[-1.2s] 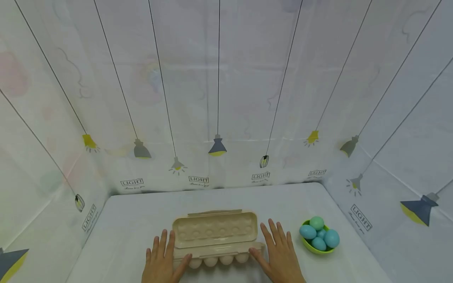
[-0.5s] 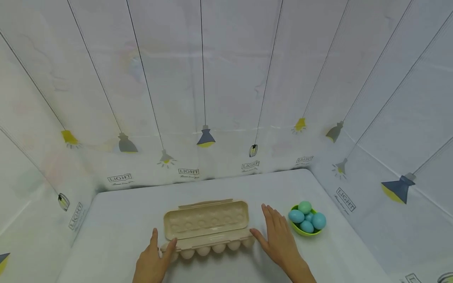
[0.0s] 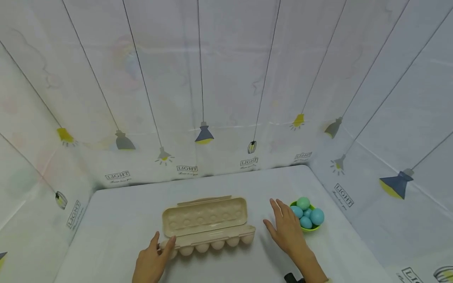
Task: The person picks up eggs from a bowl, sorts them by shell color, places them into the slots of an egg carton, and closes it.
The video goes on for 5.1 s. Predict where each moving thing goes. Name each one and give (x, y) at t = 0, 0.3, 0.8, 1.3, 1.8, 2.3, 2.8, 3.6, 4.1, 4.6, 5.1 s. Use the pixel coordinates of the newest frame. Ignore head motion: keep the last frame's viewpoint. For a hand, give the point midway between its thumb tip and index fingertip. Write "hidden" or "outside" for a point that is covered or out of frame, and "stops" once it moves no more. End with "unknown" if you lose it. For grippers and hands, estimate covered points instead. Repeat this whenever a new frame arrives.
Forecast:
beige egg carton: (206, 228) (206, 227) (211, 227) (219, 229) (219, 229) (218, 224) stops
left hand: (172, 232) (172, 234) (178, 236) (189, 242) stops
right hand: (273, 209) (267, 208) (265, 209) (268, 205) (266, 201) (263, 194) (261, 191) (279, 199) (291, 209) stops

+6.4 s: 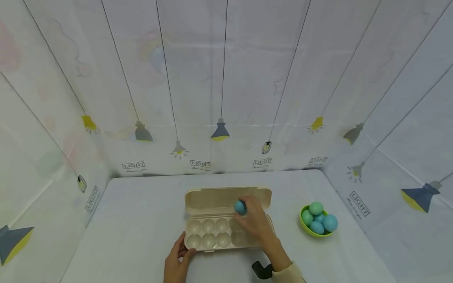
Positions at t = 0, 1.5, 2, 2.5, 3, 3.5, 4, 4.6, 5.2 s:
blue egg: (241, 207) (195, 227) stops
right hand: (244, 205) (199, 223) (199, 224) (200, 224) (205, 224) (217, 223) (237, 222) (258, 218) (280, 213)

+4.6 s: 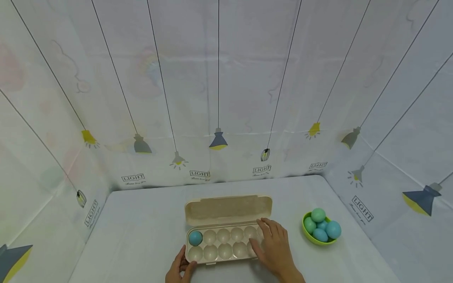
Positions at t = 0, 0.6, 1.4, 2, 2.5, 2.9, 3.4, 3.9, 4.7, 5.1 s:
blue egg: (333, 230) (333, 230) (333, 230) (333, 230) (333, 229) (333, 229) (336, 226) (320, 219) (274, 216) (249, 221)
right hand: (259, 227) (281, 221) (327, 217) (339, 222) (338, 225) (338, 224) (342, 220) (324, 213) (276, 212) (250, 217)

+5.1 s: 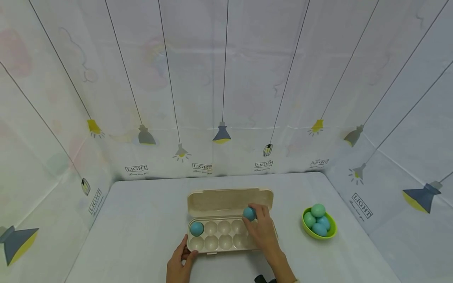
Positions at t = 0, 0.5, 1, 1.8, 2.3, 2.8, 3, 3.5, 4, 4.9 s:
blue egg: (250, 214) (223, 218) (212, 226) stops
right hand: (251, 210) (226, 217) (216, 223) (215, 225) (215, 225) (218, 223) (222, 222) (240, 216) (267, 208) (306, 206)

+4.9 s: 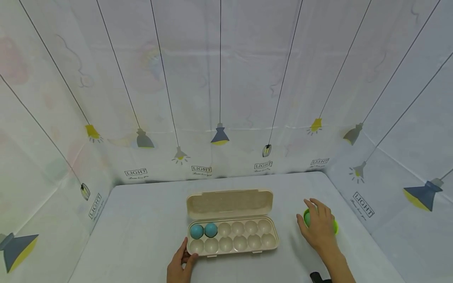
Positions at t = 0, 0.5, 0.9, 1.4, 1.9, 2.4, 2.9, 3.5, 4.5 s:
green egg: (318, 211) (318, 211) (318, 211) (318, 211) (318, 211) (317, 211) (314, 208) (297, 205) (235, 218)
right hand: (306, 207) (321, 207) (324, 208) (323, 209) (321, 209) (318, 209) (315, 204) (300, 201) (239, 213)

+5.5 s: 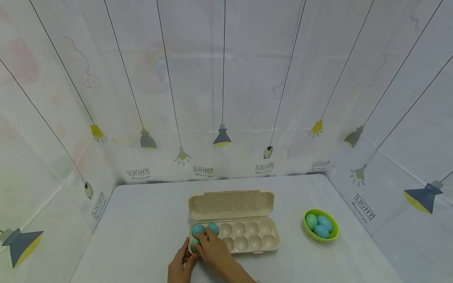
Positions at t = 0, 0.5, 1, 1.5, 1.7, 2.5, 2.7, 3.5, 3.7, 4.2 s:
right hand: (202, 237) (200, 241) (201, 241) (209, 232) (216, 228) (255, 211) (266, 209) (307, 207) (314, 209) (317, 214)

